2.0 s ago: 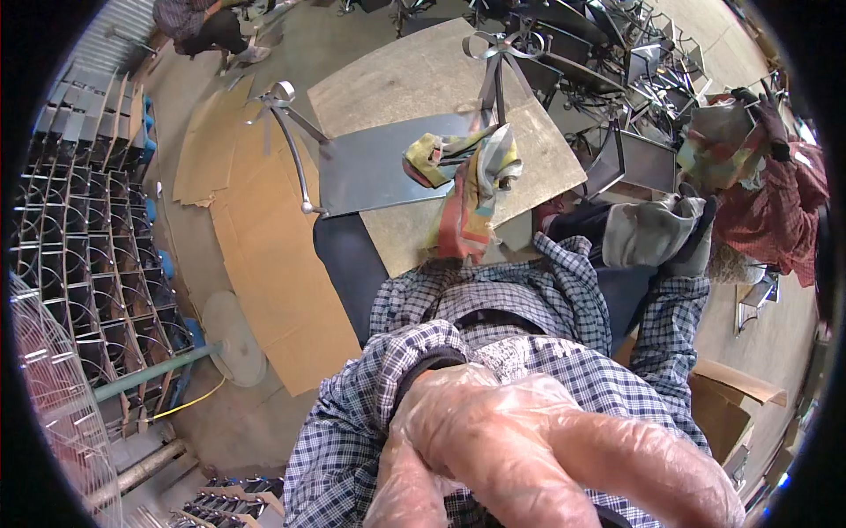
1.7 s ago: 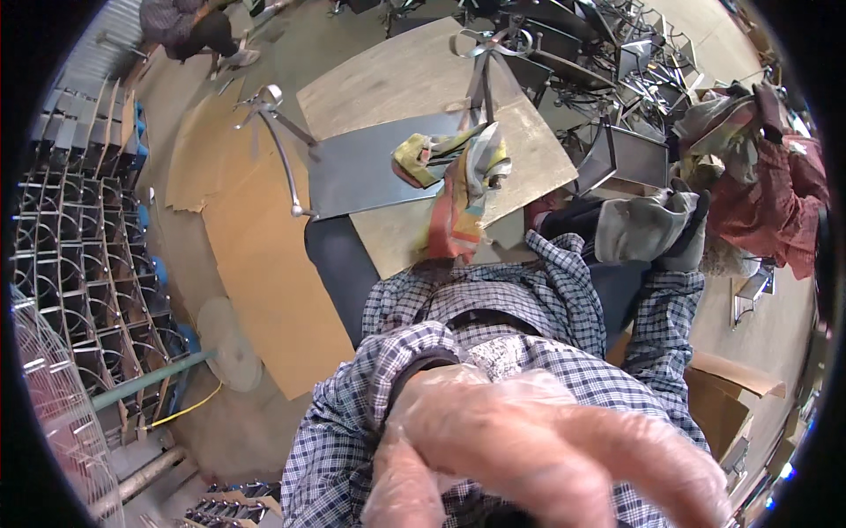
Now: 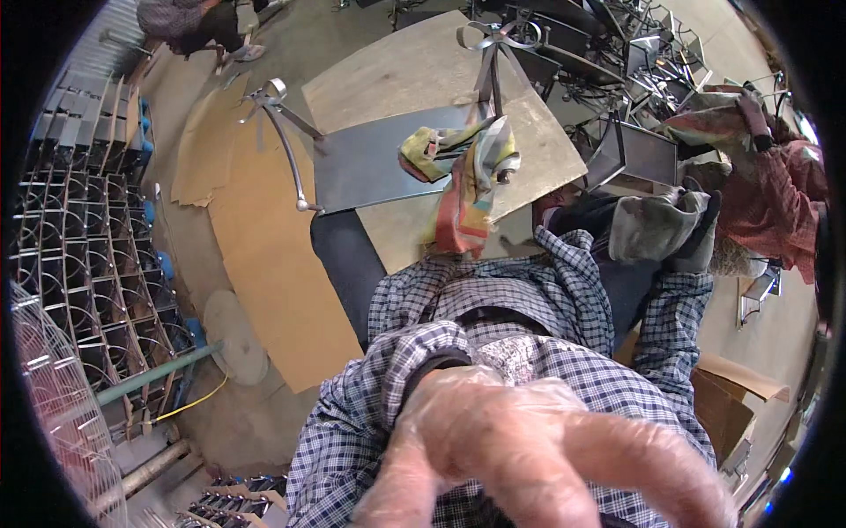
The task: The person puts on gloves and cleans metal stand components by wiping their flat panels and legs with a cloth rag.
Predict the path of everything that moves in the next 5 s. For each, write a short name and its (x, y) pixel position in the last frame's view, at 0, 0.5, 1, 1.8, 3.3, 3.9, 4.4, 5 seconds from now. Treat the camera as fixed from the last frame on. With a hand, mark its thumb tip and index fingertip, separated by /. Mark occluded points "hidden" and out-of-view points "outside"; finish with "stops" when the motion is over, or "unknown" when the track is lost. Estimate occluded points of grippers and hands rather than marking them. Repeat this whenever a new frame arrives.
gray work glove: (653, 227) (652, 226) (645, 231) (634, 229) (613, 222) (608, 220) (611, 223) (612, 225)
left hand: outside outside (433, 200)/(473, 207) outside outside outside outside outside
right hand: (713, 199)/(685, 179) (712, 199)/(688, 183) (703, 185)/(665, 164) (683, 183)/(652, 173) (657, 177)/(623, 178) (645, 175)/(620, 176) (653, 174)/(625, 179) (653, 173)/(624, 178)

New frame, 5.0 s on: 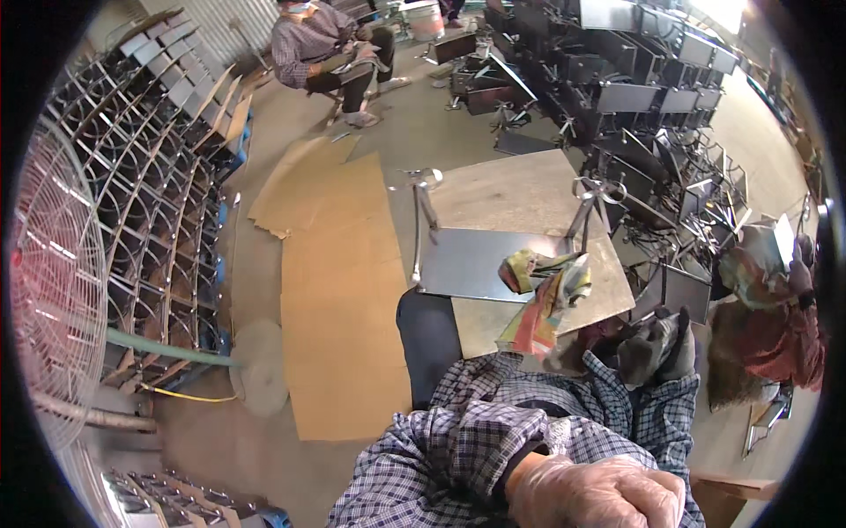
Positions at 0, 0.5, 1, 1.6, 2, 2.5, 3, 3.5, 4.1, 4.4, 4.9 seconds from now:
left hand: outside outside outside outside outside outside (487, 501)/(472, 495) outside (523, 495)/(491, 487) outside/(371, 519) (609, 396)/(604, 390)
right hand: (684, 308)/(661, 312) (685, 307)/(662, 313) (687, 307)/(662, 310) (683, 306)/(661, 308) (685, 306)/(661, 309) (680, 306)/(661, 311) (669, 312)/(656, 317) (667, 304)/(646, 306) stops

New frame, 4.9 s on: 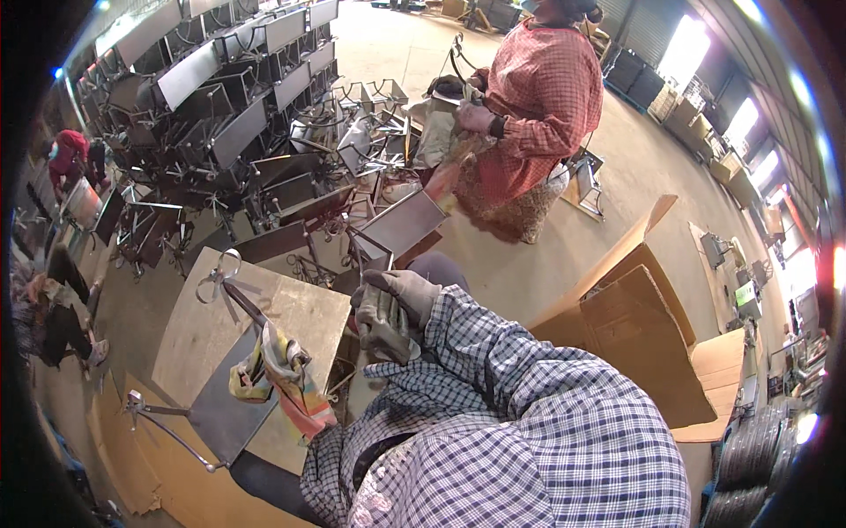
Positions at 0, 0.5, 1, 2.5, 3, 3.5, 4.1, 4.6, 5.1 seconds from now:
gray work glove: (381, 323) (385, 324) (379, 315) (338, 397) (276, 397) (238, 422) (234, 445) hidden hidden
left hand: (278, 507)/(279, 499) (296, 401)/(288, 375) (227, 488)/(193, 453) (327, 408)/(334, 394) (254, 397)/(263, 359) (198, 409)/(208, 363) (185, 440)/(186, 387) (298, 379)/(234, 355) (262, 370)/(264, 363)
right hand: (369, 274)/(361, 290) (373, 272)/(355, 283) (388, 251)/(380, 281) (326, 400)/(321, 390) (337, 453)/(344, 437) (306, 481)/(305, 479) (316, 507)/(307, 503) (326, 398)/(307, 387) (331, 357)/(317, 355)

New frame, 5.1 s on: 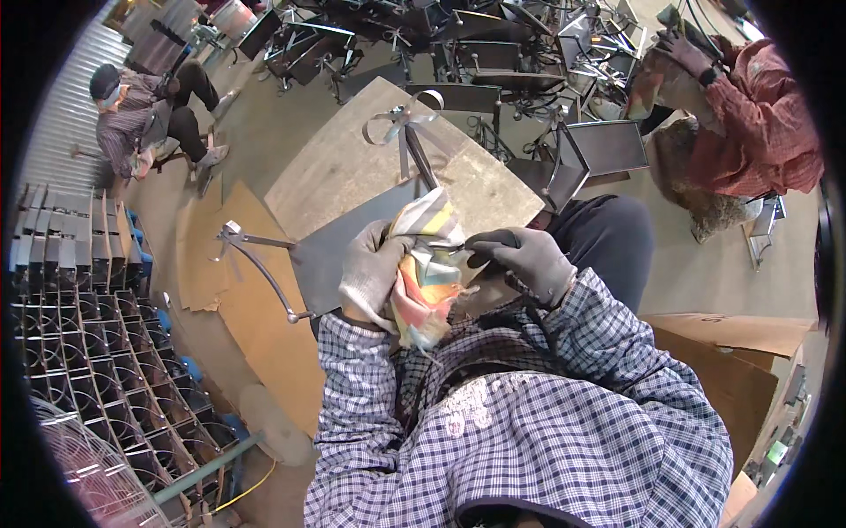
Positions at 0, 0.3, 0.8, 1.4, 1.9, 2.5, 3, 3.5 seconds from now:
multicolored striped cloth rag: (426, 264) (476, 271) (488, 239) (470, 213) (465, 181) (462, 190) (458, 183) (462, 193)
metal stand with flat panel and bow-topped legs: (350, 251) (350, 251) (350, 251) (371, 245) (371, 242) stops
left hand: (406, 236)/(411, 229) (477, 263)/(437, 216) (471, 277)/(464, 258) (466, 248)/(430, 197) (471, 247)/(438, 194) (454, 258)/(424, 200) (466, 253)/(428, 196) (459, 245)/(432, 186)
right hand: (491, 256)/(474, 244) (488, 281)/(468, 230) (471, 236)/(476, 225) (488, 252)/(483, 227) (470, 156)/(466, 148) (483, 183)/(484, 177) (480, 177)/(483, 176) (493, 192)/(495, 186)

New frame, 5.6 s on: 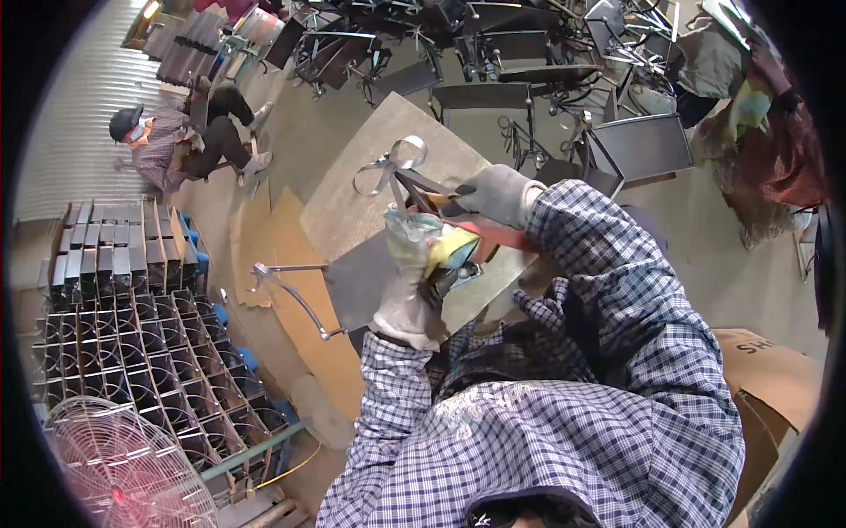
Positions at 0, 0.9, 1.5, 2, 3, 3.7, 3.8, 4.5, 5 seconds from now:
multicolored striped cloth rag: (443, 238) (439, 178) (447, 184) (455, 185) (466, 153) (479, 182) (487, 186) (464, 203) (466, 203)
metal stand with flat panel and bow-topped legs: (383, 272) (383, 272) (407, 267) (396, 270) (396, 269) (396, 269) (396, 270) (402, 262) (404, 261)
left hand: (414, 245)/(427, 230) (365, 160)/(356, 151) (409, 175)/(405, 154) (414, 210)/(395, 191) (419, 210)/(394, 190) (421, 205)/(396, 186) (420, 205)/(396, 186) (423, 199)/(397, 181) (422, 197)/(395, 181)
right hand: (464, 208)/(462, 198) (474, 178)/(472, 144) (463, 202)/(453, 175) (454, 173)/(451, 162) (482, 160)/(464, 143) (451, 135)/(446, 126) (459, 141)/(456, 137) (481, 210)/(476, 200) (481, 237)/(492, 230)

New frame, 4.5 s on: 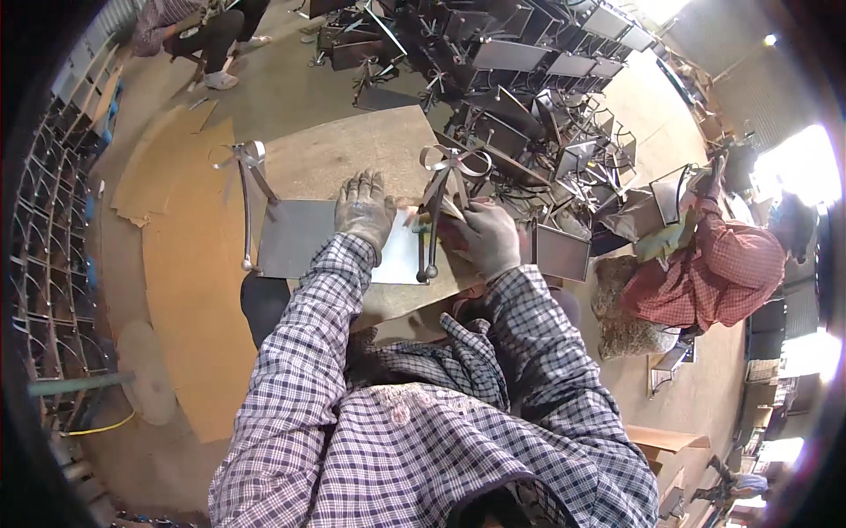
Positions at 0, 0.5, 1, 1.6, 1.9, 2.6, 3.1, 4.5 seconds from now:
multicolored striped cloth rag: (443, 218) (448, 218) (455, 232) (420, 221) (338, 243) (301, 286) (301, 286) (286, 267)
left hand: (390, 199)/(375, 172) (389, 197)/(373, 171) (402, 214)/(399, 211) (350, 201)/(358, 198) (268, 264)/(275, 262) (262, 283)/(254, 266) (379, 340)/(367, 329) (246, 299)/(250, 291)
right hand: (457, 229)/(459, 220) (453, 248)/(461, 247) (441, 292)/(449, 289) (467, 271)/(465, 258) (473, 272)/(468, 267) (349, 211)/(319, 196) (332, 304)/(306, 261) (300, 249)/(287, 234)

